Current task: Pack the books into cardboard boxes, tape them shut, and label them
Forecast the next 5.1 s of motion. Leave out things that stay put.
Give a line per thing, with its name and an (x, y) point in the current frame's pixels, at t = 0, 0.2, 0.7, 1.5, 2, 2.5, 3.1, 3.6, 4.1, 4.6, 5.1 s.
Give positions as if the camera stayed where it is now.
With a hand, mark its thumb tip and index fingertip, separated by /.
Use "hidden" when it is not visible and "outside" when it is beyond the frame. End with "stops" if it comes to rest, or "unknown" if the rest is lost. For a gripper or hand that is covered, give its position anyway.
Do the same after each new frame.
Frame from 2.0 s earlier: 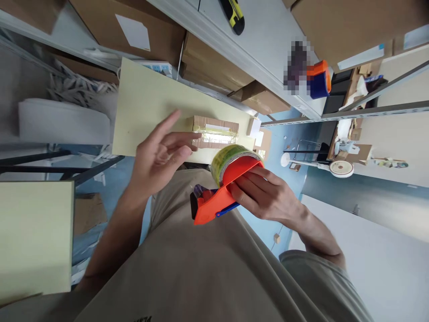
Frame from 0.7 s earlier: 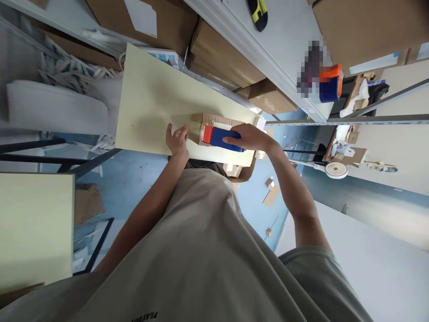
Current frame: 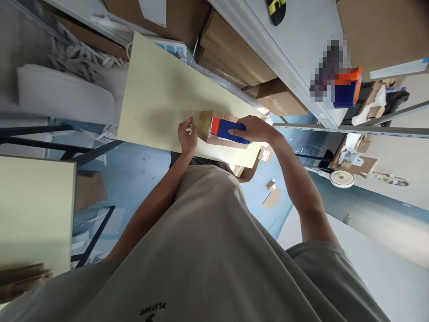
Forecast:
orange and blue tape dispenser: (229, 131) (231, 132) (250, 138) (258, 144) (264, 140) (264, 143) (247, 151) (239, 162) (232, 158) (237, 135) (237, 131)
small taped cardboard box: (221, 128) (222, 127) (228, 133) (228, 132) (224, 131) (229, 124) (216, 118) stops
left hand: (197, 124)/(192, 119) (215, 137)/(208, 121) (215, 132)/(209, 122) (222, 131)/(213, 120) (215, 132)/(210, 117) (216, 134)/(208, 129) (211, 155)/(207, 153) (222, 171)/(217, 170) (220, 164)/(216, 162) (226, 144)/(223, 146) (223, 143)/(221, 145)
right hand: (230, 132)/(239, 135) (232, 133)/(240, 136) (250, 140)/(256, 143) (260, 147)/(260, 146) (266, 144)/(259, 146) (265, 149)/(256, 150) (242, 155)/(239, 155) (227, 172)/(224, 167) (221, 165)/(226, 157) (225, 141)/(232, 138) (228, 136)/(233, 134)

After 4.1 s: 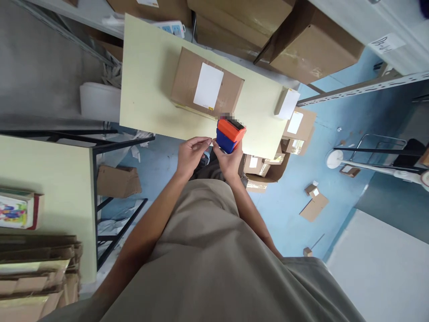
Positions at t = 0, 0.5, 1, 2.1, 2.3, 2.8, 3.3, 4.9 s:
orange and blue tape dispenser: (229, 133) (241, 109) (240, 102) (232, 154) (232, 155) (232, 161) (241, 159) (236, 134)
left hand: (210, 140)/(210, 140) (225, 119)/(224, 124) (223, 119)/(222, 124) (219, 153)/(225, 142) (220, 158)/(225, 150) (218, 156)/(217, 155) (200, 140)/(198, 139) (215, 107)/(206, 109)
right hand: (213, 141)/(223, 134) (226, 118)/(236, 114) (228, 110)/(237, 109) (226, 164)/(232, 157) (228, 166)/(232, 158) (226, 173)/(231, 165) (241, 167)/(249, 163) (235, 143)/(238, 136)

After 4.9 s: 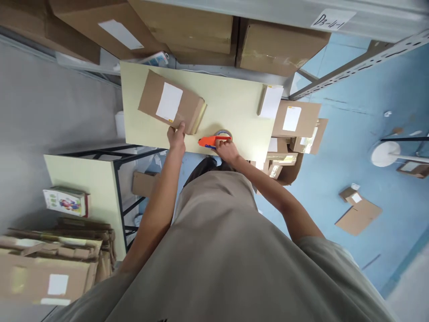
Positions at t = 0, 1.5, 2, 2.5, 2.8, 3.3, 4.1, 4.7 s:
orange and blue tape dispenser: (214, 140) (193, 134) (242, 131) (207, 125) (211, 133) (204, 97) outside outside
small taped cardboard box: (172, 103) (179, 103) (178, 102) (169, 104) (167, 106) (166, 106) (128, 109) (171, 107)
left hand: (183, 120)/(179, 122) (199, 97)/(171, 80) (200, 103)/(183, 80) (193, 124)/(194, 105) (190, 129)/(195, 114) (190, 132)/(199, 119) outside (185, 134)/(186, 120)
right hand: (213, 149)/(218, 142) (184, 144)/(186, 136) (233, 136)/(239, 131) (207, 134)/(206, 131) (213, 139)/(213, 132) unknown

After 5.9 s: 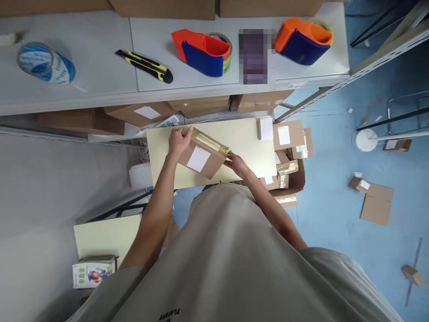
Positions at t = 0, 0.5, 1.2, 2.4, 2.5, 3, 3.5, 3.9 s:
small taped cardboard box: (203, 153) (225, 152) (226, 144) (229, 147) stops
white adhesive label: hidden hidden hidden (266, 129) (267, 128) (271, 142) (269, 146) (266, 151)
left hand: (191, 128)/(188, 133) (207, 158)/(208, 164) (214, 164)/(208, 157) (258, 151)/(259, 142) (260, 149)/(260, 140) (261, 145)/(263, 136) (272, 147)/(268, 142) (254, 157)/(250, 157)
right hand: (229, 150)/(223, 152) (247, 147)/(245, 152) unknown

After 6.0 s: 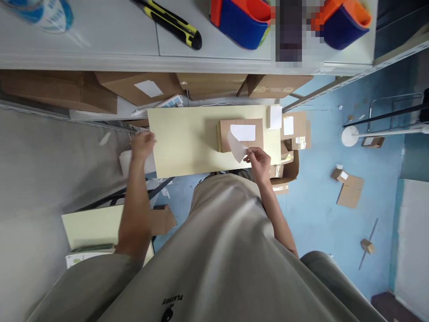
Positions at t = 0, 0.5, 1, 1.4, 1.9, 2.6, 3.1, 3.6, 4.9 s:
white adhesive label: (236, 147) (238, 142) (252, 150) (246, 153) (244, 132) stops
right hand: (248, 149)/(246, 153) (238, 165)/(236, 164) (261, 141)/(256, 142) (267, 156)/(262, 159) (259, 129)/(257, 136) (254, 130)/(254, 135) (255, 130)/(255, 135) (255, 133)/(253, 133) (239, 148)/(237, 134)

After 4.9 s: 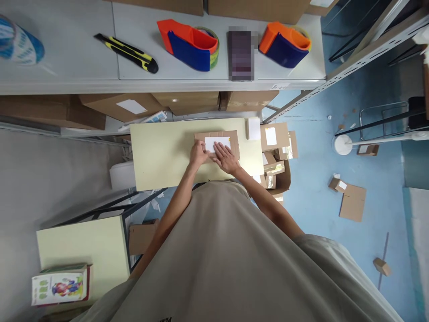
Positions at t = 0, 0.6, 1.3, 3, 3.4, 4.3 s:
small taped cardboard box: (217, 146) (215, 146) (218, 156) (280, 157) (284, 160) hidden
white adhesive label: (217, 143) (215, 144) hidden (278, 154) (281, 157) hidden
left hand: (208, 152)/(206, 145) (204, 153)/(205, 146) (198, 160)/(195, 156) unknown
right hand: (213, 159)/(213, 146) (219, 152)/(222, 140) (243, 165)/(243, 156) (292, 165)/(287, 162) (290, 155)/(281, 153) (95, 276)/(104, 261)

